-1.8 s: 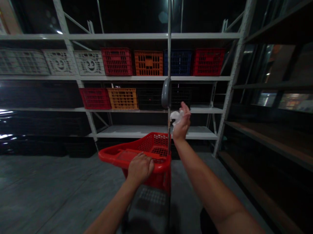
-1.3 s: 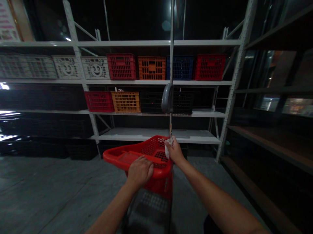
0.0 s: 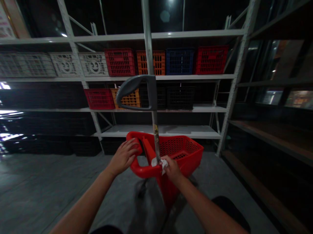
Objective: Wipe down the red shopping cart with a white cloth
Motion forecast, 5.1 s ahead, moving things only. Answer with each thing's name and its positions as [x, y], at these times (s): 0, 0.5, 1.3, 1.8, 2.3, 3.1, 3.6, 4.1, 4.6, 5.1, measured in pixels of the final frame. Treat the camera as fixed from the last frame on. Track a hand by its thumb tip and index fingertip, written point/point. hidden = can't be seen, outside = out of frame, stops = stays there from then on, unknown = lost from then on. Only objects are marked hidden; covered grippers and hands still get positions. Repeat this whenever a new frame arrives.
white cloth: [160, 164] [157, 153] [154, 141] [155, 150] [154, 153] [151, 158] [166, 157] [187, 159] [160, 155] [201, 159]
left hand: [134, 155]/[139, 152] [155, 163]/[145, 171] [149, 167]/[142, 173] [151, 163]/[143, 171] [151, 162]/[143, 170] [147, 156]/[140, 162] [147, 153]/[139, 160] [146, 152]/[139, 158] [146, 152]/[139, 156] [144, 149]/[137, 153]

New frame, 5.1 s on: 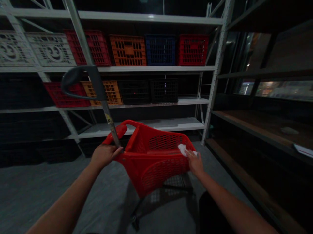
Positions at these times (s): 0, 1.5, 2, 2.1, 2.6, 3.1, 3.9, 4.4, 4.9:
white cloth: [185, 150] [164, 212] [163, 215] [161, 216] [146, 205] [150, 201] [174, 146] [150, 155] [157, 156]
left hand: [123, 148]/[115, 153] [158, 217]/[158, 221] [151, 216]/[154, 221] [151, 211]/[153, 217] [140, 190]/[146, 198] unknown
right hand: [189, 159]/[183, 151] [153, 131]/[155, 133] [155, 134]/[156, 136] [155, 136]/[156, 137] [166, 182]/[158, 190] [166, 187]/[164, 189] [173, 154]/[168, 146] [143, 155]/[140, 152] [161, 160]/[157, 159]

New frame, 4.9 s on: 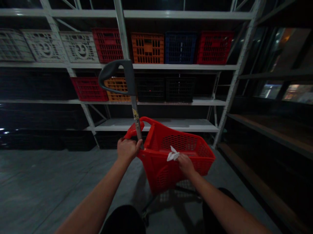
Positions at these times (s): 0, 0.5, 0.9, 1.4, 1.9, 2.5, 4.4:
white cloth: [173, 155] [150, 149] [158, 146] [157, 150] [151, 147] [156, 147] [178, 156]
left hand: [142, 140]/[135, 146] [142, 140]/[135, 146] [143, 139]/[136, 145] [143, 139]/[136, 144] [142, 139]/[136, 145] [142, 139]/[136, 144] [133, 139]/[127, 144]
right hand: [177, 159]/[173, 158] [157, 147]/[153, 140] [163, 147]/[159, 142] [161, 155]/[155, 150] [154, 152]/[148, 149] [156, 152]/[150, 148] [178, 162]/[176, 161]

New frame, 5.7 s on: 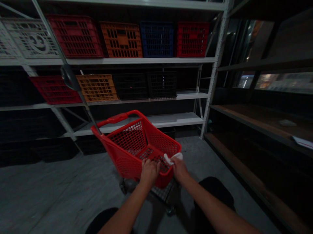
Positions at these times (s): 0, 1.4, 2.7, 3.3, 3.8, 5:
red shopping cart: [139, 151] [140, 161] [143, 159] stops
white cloth: [173, 158] [172, 158] [163, 149] [159, 174] [163, 153] [158, 174]
left hand: [160, 163]/[158, 167] [149, 179]/[148, 179] [159, 183]/[154, 187] [159, 188]/[152, 184] [158, 187]/[151, 187] [158, 188]/[150, 186]
right hand: [174, 165]/[169, 163] [174, 164]/[172, 164] [167, 154]/[165, 152] [164, 180]/[160, 182] [167, 150]/[163, 147] [163, 175]/[161, 178]

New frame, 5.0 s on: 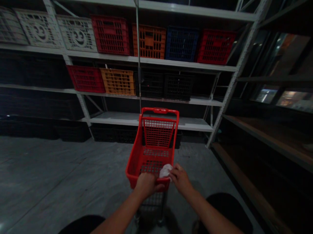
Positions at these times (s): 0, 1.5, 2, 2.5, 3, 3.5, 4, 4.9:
red shopping cart: [154, 153] [141, 157] [143, 157] [143, 158] [141, 157] [141, 153] [141, 158] [142, 156]
white cloth: [166, 171] [143, 165] [176, 128] [184, 133] [193, 138] [192, 130] [184, 142] [175, 125]
left hand: [164, 184]/[156, 181] [144, 178]/[141, 174] [137, 174]/[135, 175] [120, 172]/[119, 174] [165, 147]/[162, 152] [166, 147]/[159, 155] [163, 155]/[159, 157] [173, 161]/[164, 161]
right hand: [170, 173]/[168, 176] [147, 169]/[144, 170] [179, 130]/[177, 130] unknown

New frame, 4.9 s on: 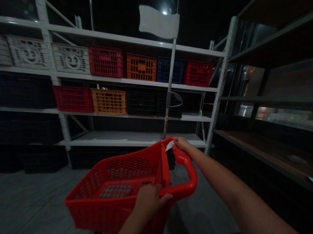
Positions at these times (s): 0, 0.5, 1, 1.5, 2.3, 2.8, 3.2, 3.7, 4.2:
red shopping cart: [133, 190] [133, 192] [134, 194] [133, 189] [132, 187] [132, 186] [132, 184] [133, 182] [135, 181]
white cloth: [170, 146] [170, 148] [172, 153] [176, 163] [174, 165] [175, 156] [173, 143] [176, 168] [201, 154]
left hand: [170, 192]/[160, 193] [173, 193]/[159, 190] [171, 194]/[157, 192] [163, 191]/[154, 189] [155, 193]/[146, 190] [153, 196]/[146, 193] [155, 190]/[149, 186] [152, 184]/[147, 182] [139, 175]/[137, 172]
right hand: [174, 141]/[172, 144] [172, 148]/[172, 151] [164, 150]/[164, 148] [183, 162]/[175, 161] [178, 167]/[171, 168] [180, 162]/[175, 155] [174, 143]/[171, 140] [180, 176]/[178, 166] [205, 160]/[198, 154]

